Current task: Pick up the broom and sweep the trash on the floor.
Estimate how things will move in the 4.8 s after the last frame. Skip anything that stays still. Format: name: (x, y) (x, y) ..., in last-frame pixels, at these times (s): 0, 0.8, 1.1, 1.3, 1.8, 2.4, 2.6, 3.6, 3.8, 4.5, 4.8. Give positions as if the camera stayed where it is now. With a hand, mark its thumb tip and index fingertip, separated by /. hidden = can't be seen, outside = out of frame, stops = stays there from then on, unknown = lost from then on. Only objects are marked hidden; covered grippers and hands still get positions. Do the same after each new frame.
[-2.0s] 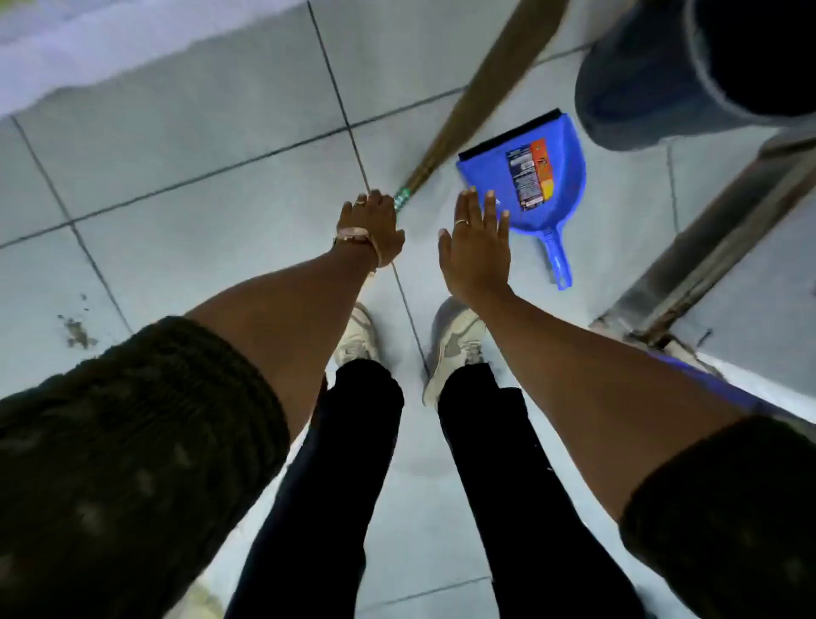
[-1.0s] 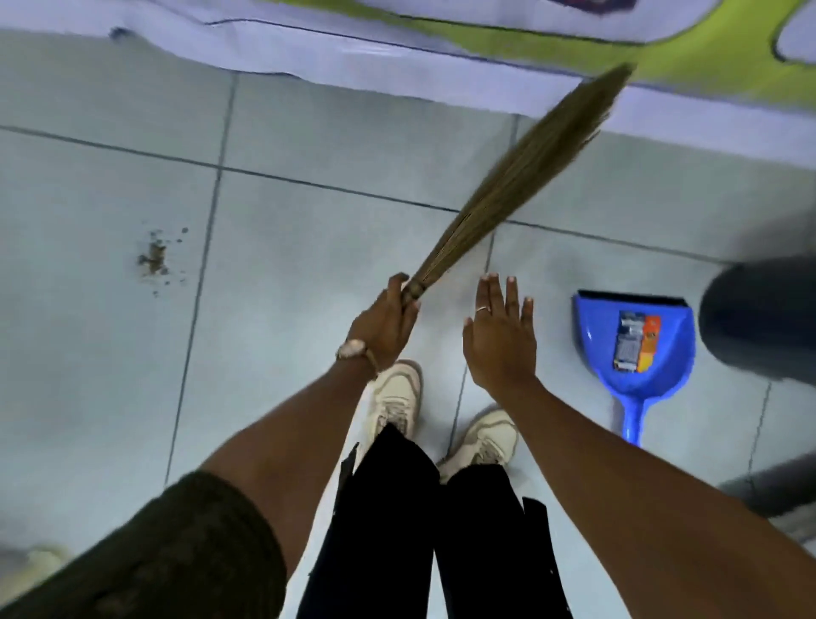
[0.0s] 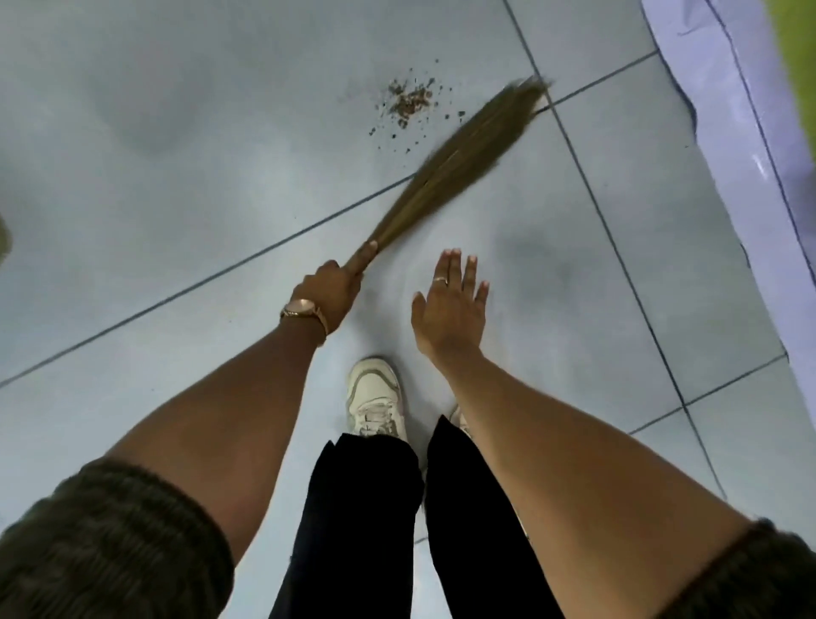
grass broom with green striped handle: (423, 194) (259, 119) (262, 167) (335, 152) (367, 159) (352, 231) (370, 205) (405, 36) (392, 86) (364, 100) (465, 175)
small pile of brown trash crumbs: (409, 101) (409, 101) (409, 101) (409, 101) (409, 101) (409, 101) (422, 89) (419, 110) stops
left hand: (361, 273)/(373, 236) (251, 233)/(236, 204) (271, 252)/(255, 260) (327, 235)/(309, 235) (341, 261)/(328, 265) (350, 339)/(338, 341) (358, 308)/(344, 310) (349, 140)/(348, 92) (336, 205)/(330, 147) (299, 220)/(300, 151) (347, 320)/(345, 216)
right hand: (423, 290)/(452, 249) (395, 248)/(421, 200) (399, 255)/(421, 210) (414, 243)/(435, 201) (438, 256)/(466, 209) (414, 275)/(441, 230) (432, 271)/(460, 227) (441, 201)/(476, 146) (443, 224)/(484, 164) (489, 302)/(535, 234) (571, 401)/(629, 334)

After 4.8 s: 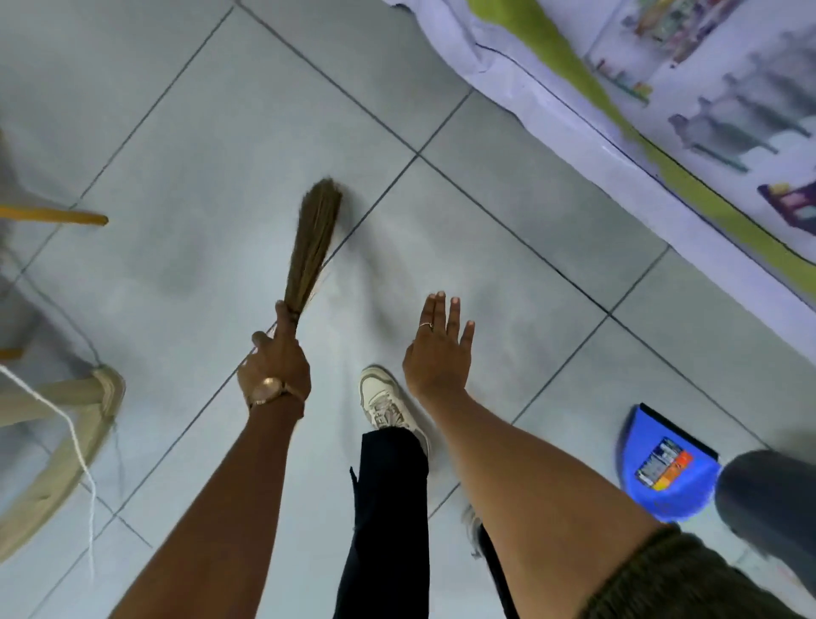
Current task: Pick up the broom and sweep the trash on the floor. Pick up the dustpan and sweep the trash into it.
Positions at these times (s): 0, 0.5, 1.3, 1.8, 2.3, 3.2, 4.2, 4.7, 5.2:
grass broom with green striped handle: (305, 268) (619, 340) (654, 442) (647, 355) (288, 184) (263, 223) (260, 243) (323, 260) (247, 208)
blue plastic dustpan: (664, 466) (664, 466) (655, 455) (608, 390) (417, 273) (356, 225) (394, 221) (392, 220) (398, 253)
small pile of brown trash crumbs: (330, 200) (330, 200) (330, 200) (330, 200) (330, 200) (330, 200) (380, 220) (381, 230) (383, 244)
left hand: (294, 341)/(277, 299) (576, 399)/(548, 391) (614, 448)/(605, 433) (584, 393)/(579, 356) (276, 264)/(256, 233) (253, 273)/(248, 254) (260, 290)/(250, 275) (309, 318)/(302, 294) (245, 272)/(230, 246)
right hand: (421, 338)/(438, 293) (608, 445)/(631, 417) (632, 507)/(645, 513) (644, 478)/(655, 462) (453, 296)/(455, 281) (369, 253)/(379, 235) (424, 250)/(429, 235) (419, 245)/(416, 236) (433, 310)/(442, 290)

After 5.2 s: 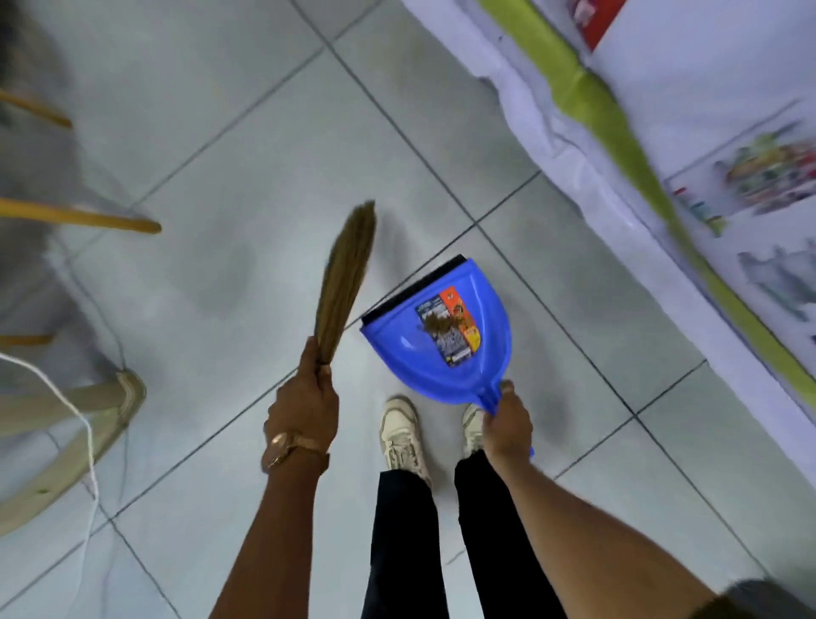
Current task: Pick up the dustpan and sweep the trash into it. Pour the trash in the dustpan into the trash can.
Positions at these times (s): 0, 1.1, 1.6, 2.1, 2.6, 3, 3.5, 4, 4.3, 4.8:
grass broom with green striped handle: (337, 301) outside outside outside outside outside outside (729, 507) (705, 505) outside
blue plastic dustpan: (447, 329) outside outside outside outside outside outside (701, 600) (680, 573) outside
small pile of brown trash crumbs: (439, 324) outside outside hidden hidden hidden hidden hidden hidden hidden
left hand: (325, 367)/(312, 334) outside outside outside outside outside outside (645, 496)/(660, 469) (624, 493)/(659, 465) outside/(785, 584)
right hand: (485, 413)/(494, 391) outside outside outside outside outside outside outside outside outside

